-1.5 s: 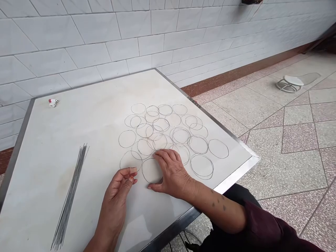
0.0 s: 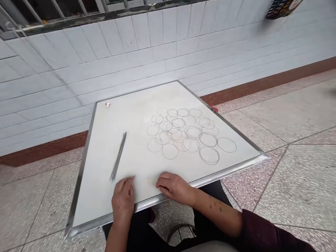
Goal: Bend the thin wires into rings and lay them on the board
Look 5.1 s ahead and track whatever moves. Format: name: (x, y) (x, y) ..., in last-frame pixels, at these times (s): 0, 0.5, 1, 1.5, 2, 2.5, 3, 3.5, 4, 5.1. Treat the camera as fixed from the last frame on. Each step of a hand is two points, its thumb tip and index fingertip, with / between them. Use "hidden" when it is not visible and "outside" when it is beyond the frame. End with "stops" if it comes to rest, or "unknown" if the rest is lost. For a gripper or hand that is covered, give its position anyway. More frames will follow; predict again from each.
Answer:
single thin wire: hidden hidden hidden (111, 149) (152, 185) (176, 198) (186, 197) (174, 196) (174, 196) (177, 199)
left hand: (129, 185)/(134, 179) (110, 169)/(108, 164) (111, 166)/(107, 160) (106, 171)/(102, 161) (152, 199)/(148, 184) (165, 203)/(164, 190) (165, 206)/(168, 198) (155, 197)/(158, 191) (156, 191)/(158, 191) (174, 200)/(181, 201)
right hand: (158, 188)/(156, 190) (154, 188)/(151, 188) (153, 187)/(151, 185) (154, 189)/(152, 189) (159, 190)/(156, 185) (178, 198)/(176, 198) (183, 200)/(180, 201) (184, 189)/(180, 191) (189, 179)/(177, 175) (190, 201)/(173, 182)

